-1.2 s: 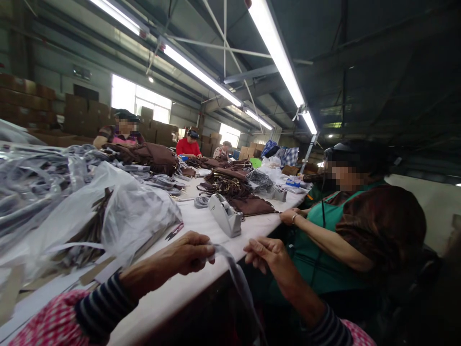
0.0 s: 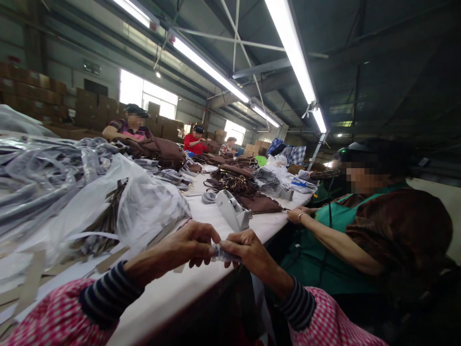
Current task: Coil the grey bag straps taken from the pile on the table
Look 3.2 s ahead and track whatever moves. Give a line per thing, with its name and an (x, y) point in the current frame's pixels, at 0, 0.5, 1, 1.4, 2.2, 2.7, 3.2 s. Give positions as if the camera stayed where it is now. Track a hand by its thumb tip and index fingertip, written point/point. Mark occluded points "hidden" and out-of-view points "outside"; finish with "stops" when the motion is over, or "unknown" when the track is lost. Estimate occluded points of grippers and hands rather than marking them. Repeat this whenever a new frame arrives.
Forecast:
grey plastic-sleeved bag strap: (225, 254) (227, 253) (228, 244) (218, 259) (224, 249) (225, 231) (230, 246)
left hand: (220, 249)/(220, 246) (222, 247)/(221, 251) (210, 245)/(213, 251) (220, 248)/(221, 247) (218, 248)/(207, 255) (206, 234)/(202, 242) (223, 249)/(219, 262)
right hand: (219, 240)/(222, 258) (224, 242)/(240, 259) (229, 233)/(243, 249) (222, 242)/(239, 258) (226, 238)/(231, 256) (226, 223)/(240, 239) (227, 258)/(223, 240)

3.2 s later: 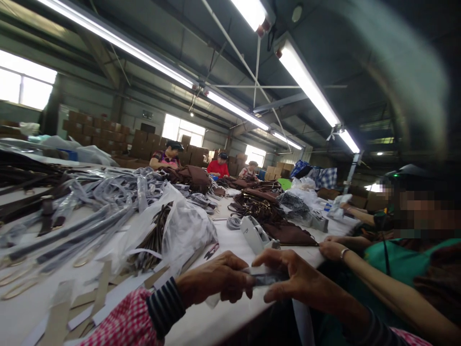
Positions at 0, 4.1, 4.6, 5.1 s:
grey plastic-sleeved bag strap: (264, 279) (283, 315) (264, 259) (281, 312)
left hand: (257, 281)/(253, 295) (289, 331)/(280, 327) (273, 233)/(274, 254) (286, 332)/outside

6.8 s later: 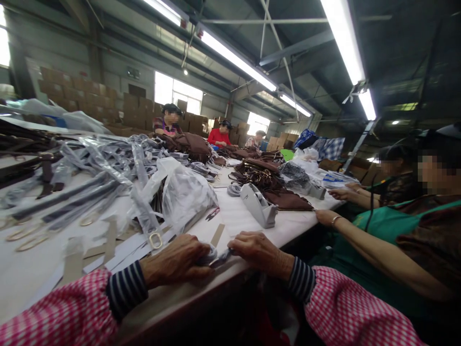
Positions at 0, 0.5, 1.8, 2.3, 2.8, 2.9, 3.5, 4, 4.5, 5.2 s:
grey plastic-sleeved bag strap: (212, 256) (216, 265) (199, 252) (204, 243) (193, 220) (196, 221) (204, 213) (212, 221) (211, 220) (217, 235)
brown paper strip: (217, 235) (217, 235) (217, 235) (217, 235) (217, 235) (221, 241) (233, 225) (243, 235) (236, 229) hidden
left hand: (216, 272)/(199, 266) (219, 283)/(219, 259) (191, 261)/(208, 260) (201, 258)/(205, 253) (201, 213)/(188, 222) (208, 210)/(194, 220) (207, 205)/(205, 212) (214, 213)/(215, 221) (219, 217)/(216, 225) (218, 249)/(216, 254)
right hand: (232, 253)/(230, 252) (224, 264)/(212, 257) (213, 261)/(205, 251) (208, 254)/(203, 251) (231, 240)/(222, 235) (227, 241)/(214, 239) (225, 226)/(228, 230) (217, 227)/(217, 226) (234, 236)/(227, 232) (223, 246)/(220, 251)

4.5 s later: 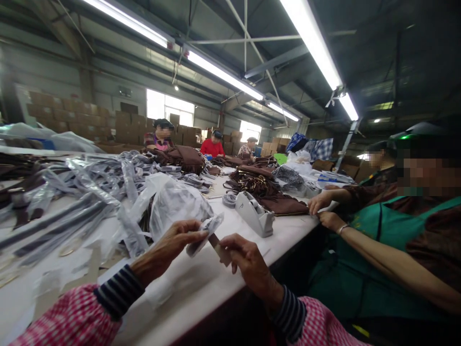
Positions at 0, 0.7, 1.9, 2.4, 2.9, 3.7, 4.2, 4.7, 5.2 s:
grey plastic-sleeved bag strap: (202, 236) (211, 252) (212, 254) (208, 254) (205, 250) (207, 240) (211, 238) (207, 238) (203, 229)
left hand: (210, 232)/(208, 241) (213, 267)/(211, 273) (216, 248)/(206, 249) (220, 262)/(216, 258) unknown
right hand: (228, 251)/(220, 247) (218, 264)/(215, 269) (213, 259)/(210, 256) (215, 254)/(213, 258) (212, 250)/(208, 251) (210, 248)/(203, 240) (273, 206)/(273, 211) (268, 207)/(270, 210) (272, 218)/(275, 222)

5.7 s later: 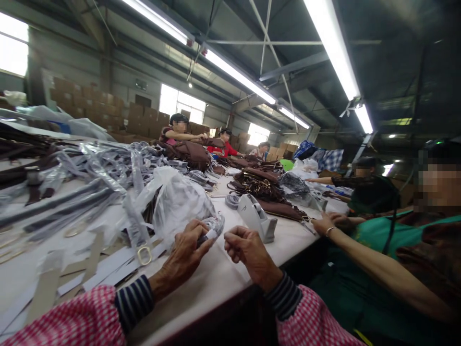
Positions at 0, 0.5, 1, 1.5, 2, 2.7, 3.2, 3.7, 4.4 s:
grey plastic-sleeved bag strap: (212, 230) (209, 229) (211, 232) (213, 244) (212, 260) (208, 276) (182, 176) (158, 81) hidden
piece of clear tape: (223, 239) (212, 237) (211, 237) hidden hidden hidden hidden hidden hidden
grey plastic-sleeved bag strap: (125, 197) (125, 197) (125, 197) (125, 197) (125, 197) (125, 197) (125, 197) (125, 197) (142, 220)
left hand: (215, 237)/(210, 242) (210, 239)/(210, 240) (213, 240)/(209, 244) (221, 235)/(217, 249) (225, 237)/(215, 252) (202, 237)/(194, 249) (180, 215)/(187, 211) (155, 202)/(157, 199) (132, 191)/(129, 191)
right hand: (224, 234)/(228, 240) (212, 236)/(219, 243) (212, 235)/(219, 244) (222, 233)/(220, 241) (225, 245)/(221, 243) (208, 281)/(213, 273) unknown

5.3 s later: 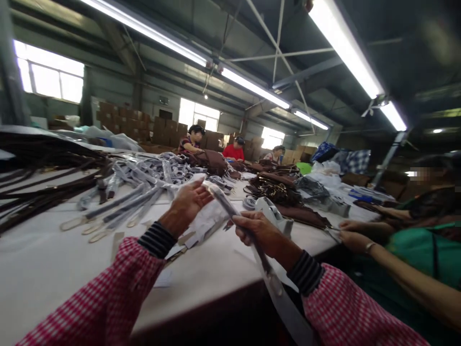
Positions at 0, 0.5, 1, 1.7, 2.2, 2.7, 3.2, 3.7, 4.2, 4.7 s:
grey plastic-sleeved bag strap: (249, 235) (216, 232) (264, 268) (325, 307) (342, 281) (347, 255) (336, 231) (305, 231) (295, 247) (285, 241)
right hand: (233, 219)/(232, 230) outside unknown

